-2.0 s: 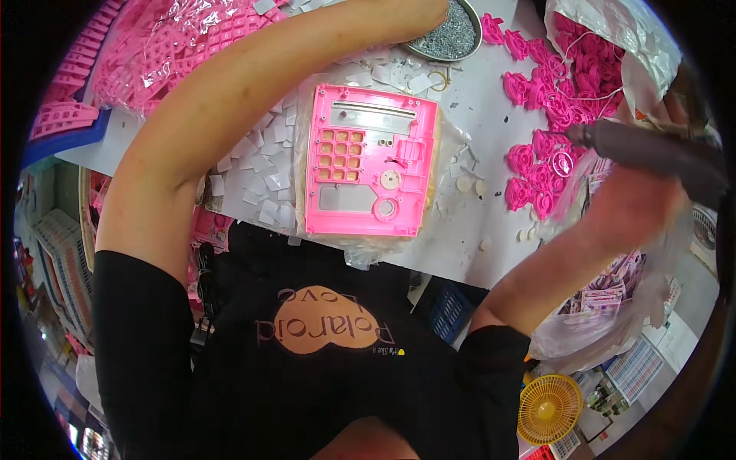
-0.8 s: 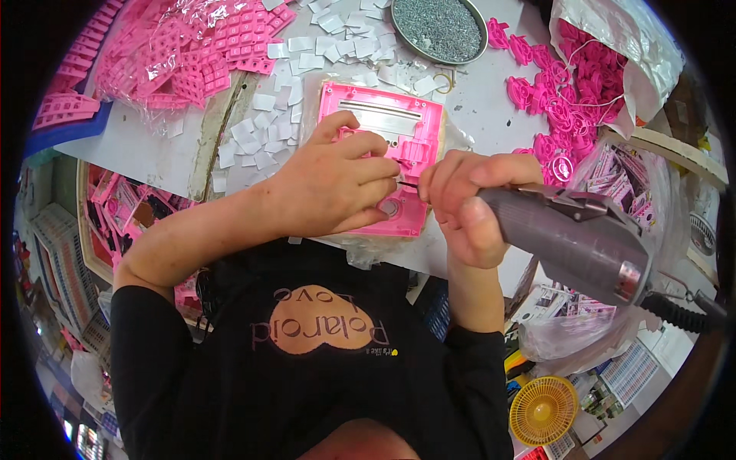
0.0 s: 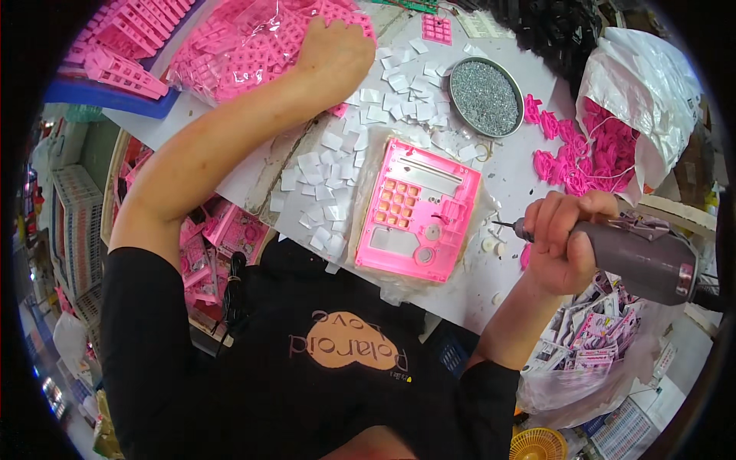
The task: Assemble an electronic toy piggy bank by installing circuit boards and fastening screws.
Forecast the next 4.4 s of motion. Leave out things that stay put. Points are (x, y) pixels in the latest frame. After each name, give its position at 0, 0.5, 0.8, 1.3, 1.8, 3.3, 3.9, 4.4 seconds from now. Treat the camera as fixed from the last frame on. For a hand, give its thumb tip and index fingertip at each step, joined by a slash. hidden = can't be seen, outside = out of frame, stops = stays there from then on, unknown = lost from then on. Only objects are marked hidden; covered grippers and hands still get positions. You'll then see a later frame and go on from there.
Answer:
gray electric screwdriver: (615, 251) (670, 158) stops
pink plastic keypad: hidden (396, 158) (381, 232) (401, 251) (395, 206) (403, 208) stops
brown circuit board with wires: hidden hidden hidden hidden hidden hidden (364, 177) (345, 166)
left hand: (356, 62)/(351, 54) (357, 164)/(369, 142) (360, 215)/(375, 201) (331, 246)/(355, 221) (307, 208)/(324, 187) outside (344, 191)/(353, 150) (329, 174)/(348, 138)
right hand: (579, 245)/(586, 191) (514, 264)/(607, 263) (390, 248)/(426, 228) (408, 254)/(409, 234) (385, 247)/(396, 181) (395, 255)/(429, 171) (412, 186)/(404, 155) (457, 170)/(452, 155)

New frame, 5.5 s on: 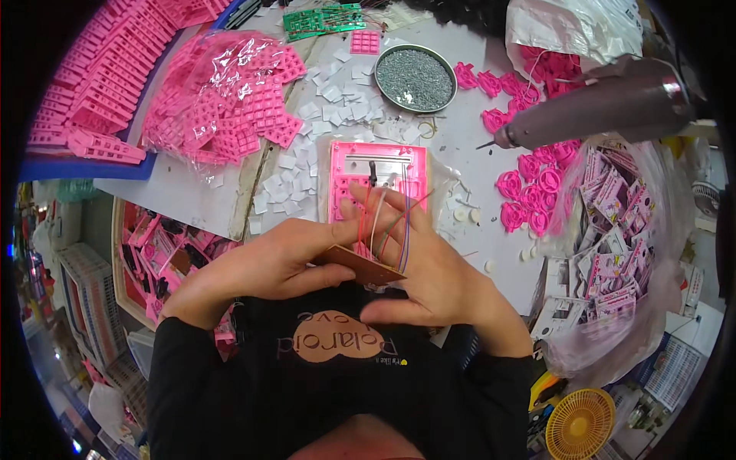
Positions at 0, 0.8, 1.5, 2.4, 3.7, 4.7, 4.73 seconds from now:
brown circuit board with wires: (359, 264) (343, 270) (298, 232) (301, 216) (326, 246) (350, 244) (347, 243)
left hand: (343, 277)/(392, 211) (360, 284)/(372, 237) (263, 224)/(313, 219) (278, 206)/(327, 200) (308, 252)/(332, 247) (339, 249)/(358, 255) (339, 250)/(357, 254)
right hand: (356, 317)/(339, 223) (375, 291)/(367, 267) (349, 255)/(331, 232) (331, 247)/(323, 227) (469, 291)/(461, 295) (353, 228)/(341, 210) (354, 227)/(343, 209)

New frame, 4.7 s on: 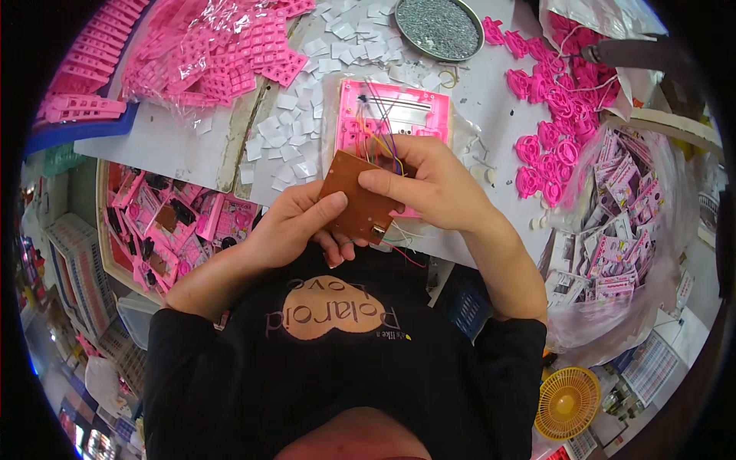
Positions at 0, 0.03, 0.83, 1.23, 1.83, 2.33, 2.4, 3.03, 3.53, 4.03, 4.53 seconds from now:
gray electric screwdriver: (638, 54) (638, 54) (638, 54) (638, 54) (638, 54) (638, 54) (638, 54) (600, 139) (567, 222) (574, 203) (543, 189)
brown circuit board with wires: (360, 197) (357, 195) (364, 147) (358, 141) (363, 144) (364, 141) stops
left hand: (344, 202)/(364, 209) (343, 203)/(362, 208) (306, 214)/(317, 180) (347, 217)/(359, 168) (427, 23)/(421, 19) (441, 17)/(430, 15) (442, 16)/(427, 11) (426, 187)/(412, 168) (410, 215)/(392, 194) (403, 215)/(385, 195) (387, 211)/(367, 194)
right hand: (363, 178)/(348, 156) (363, 176)/(350, 156) (373, 131)/(367, 112) (384, 149)/(385, 102) (365, 189)/(367, 144) (372, 191)/(370, 143) (376, 190)/(374, 142) (602, 161)/(590, 93) (569, 242)/(593, 178) (572, 247)/(594, 173) (526, 220)/(556, 148)

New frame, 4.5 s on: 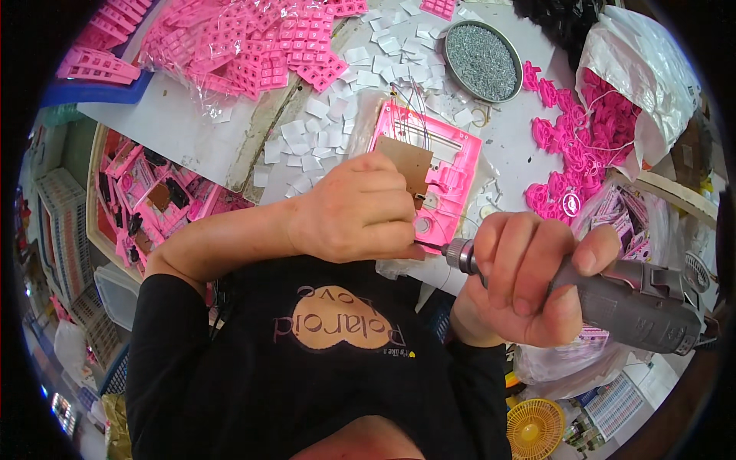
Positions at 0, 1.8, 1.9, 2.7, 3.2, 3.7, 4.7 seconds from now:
gray electric screwdriver: (581, 293) (586, 268) (587, 268) (569, 241) (524, 262) (560, 275) (523, 181)
left hand: (408, 246)/(394, 228) (421, 197)/(430, 186) (422, 197)/(431, 186) (492, 54)/(483, 51) (463, 89)/(454, 78) (379, 211)/(382, 204) (371, 239)/(370, 215)
right hand: (559, 309)/(596, 255) (554, 276)/(580, 223) (554, 275)/(579, 223) (495, 224)/(527, 191) (402, 229)/(430, 209) (467, 283)/(493, 224) (367, 151)/(400, 135)

